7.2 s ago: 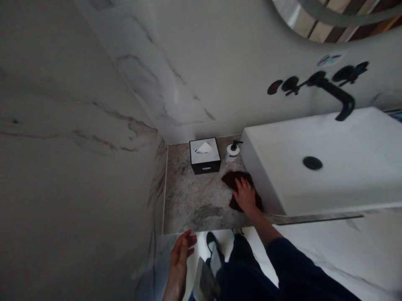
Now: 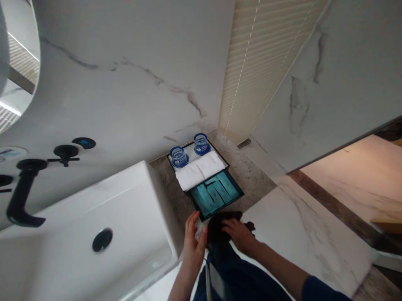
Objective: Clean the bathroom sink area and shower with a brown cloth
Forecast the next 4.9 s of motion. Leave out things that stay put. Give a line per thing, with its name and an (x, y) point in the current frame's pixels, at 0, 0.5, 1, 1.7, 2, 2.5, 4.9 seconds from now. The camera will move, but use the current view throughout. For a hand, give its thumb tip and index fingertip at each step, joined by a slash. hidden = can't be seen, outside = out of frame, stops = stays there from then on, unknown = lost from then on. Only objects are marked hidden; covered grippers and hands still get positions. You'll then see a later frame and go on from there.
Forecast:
brown cloth: (225, 225) (260, 190) (252, 181) (254, 182) (238, 157) (223, 148) (192, 144)
left hand: (204, 226)/(198, 213) (204, 213)/(211, 213) (201, 201)/(206, 201) (202, 210)/(199, 210) (192, 208)/(184, 211) (188, 201)/(182, 200) unknown
right hand: (232, 233)/(221, 229) (264, 196)/(254, 187) (255, 182)/(244, 178) (257, 183)/(245, 182) (236, 163)/(230, 156) (223, 150)/(216, 148) (196, 143)/(193, 149)

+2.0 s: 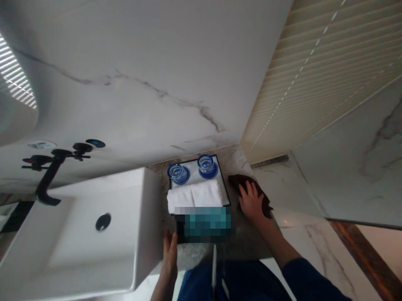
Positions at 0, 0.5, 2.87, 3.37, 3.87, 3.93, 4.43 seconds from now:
brown cloth: (249, 191) (235, 172) (202, 157) (249, 188) (267, 199) (263, 193) (239, 175)
left hand: (175, 233)/(169, 228) (175, 220)/(171, 216) unknown
right hand: (243, 198)/(241, 186) (235, 175)/(227, 169) (206, 157)/(201, 162) (253, 191)/(245, 192) (266, 187)/(254, 181) (261, 183)/(250, 177) (233, 179)/(230, 165)

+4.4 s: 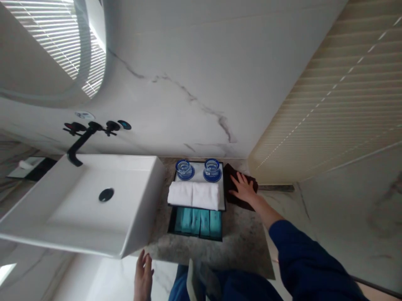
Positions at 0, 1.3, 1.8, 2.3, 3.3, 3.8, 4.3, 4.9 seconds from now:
brown cloth: (239, 186) outside outside (258, 238) (215, 168) (214, 166) (218, 165) (249, 173)
clear blue drinking glass: (212, 168) (212, 168) (212, 168) (212, 168) (206, 171) (204, 169) (208, 169) (214, 160)
right hand: (233, 188)/(233, 175) outside/(138, 292) unknown

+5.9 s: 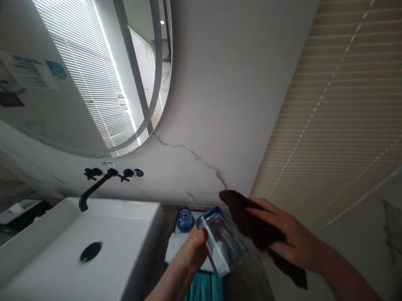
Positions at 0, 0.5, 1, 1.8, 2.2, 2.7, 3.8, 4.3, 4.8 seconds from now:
brown cloth: (254, 226) (242, 240) (254, 244) (242, 261) (281, 250) (276, 265) (228, 217) (238, 219) (275, 282)
clear blue drinking glass: (220, 240) (209, 227) (218, 238) (226, 209) (222, 222) (250, 277) (180, 237) (200, 222) (213, 215)
left hand: (202, 235)/(220, 233) (217, 233)/(223, 223) (198, 227)/(221, 228) (226, 215)/(218, 200) (228, 231)/(217, 207) outside/(247, 247) (179, 250)/(172, 225) (205, 234)/(194, 213) (217, 223)/(210, 207)
right hand: (271, 239)/(238, 212) (275, 244)/(233, 232) (264, 254)/(235, 228) (240, 263)/(234, 238) (279, 247)/(270, 229) (282, 285)/(262, 251) (222, 222)/(217, 223) (231, 223)/(228, 226) (279, 283)/(263, 260)

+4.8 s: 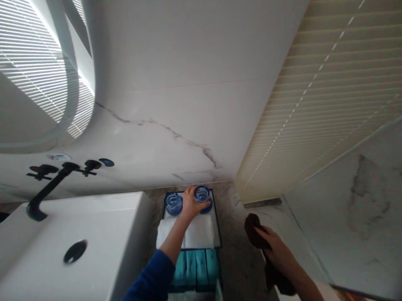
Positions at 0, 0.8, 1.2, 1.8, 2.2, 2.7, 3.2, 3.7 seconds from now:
brown cloth: (263, 244) (261, 248) (258, 238) (244, 241) (221, 247) (218, 284) (227, 259) (240, 259)
clear blue drinking glass: (173, 202) (173, 202) (174, 203) (178, 204) (196, 231) (205, 236) (203, 244) (211, 248)
left hand: (207, 203)/(198, 189) (205, 210)/(191, 190) (178, 210)/(166, 196) (183, 212)/(172, 193) (205, 242)/(202, 212) (204, 245)/(207, 220) (204, 256)/(206, 223) (222, 268)/(222, 230)
right hand: (267, 245)/(252, 227) (266, 254)/(255, 234) (262, 245)/(254, 228) unknown

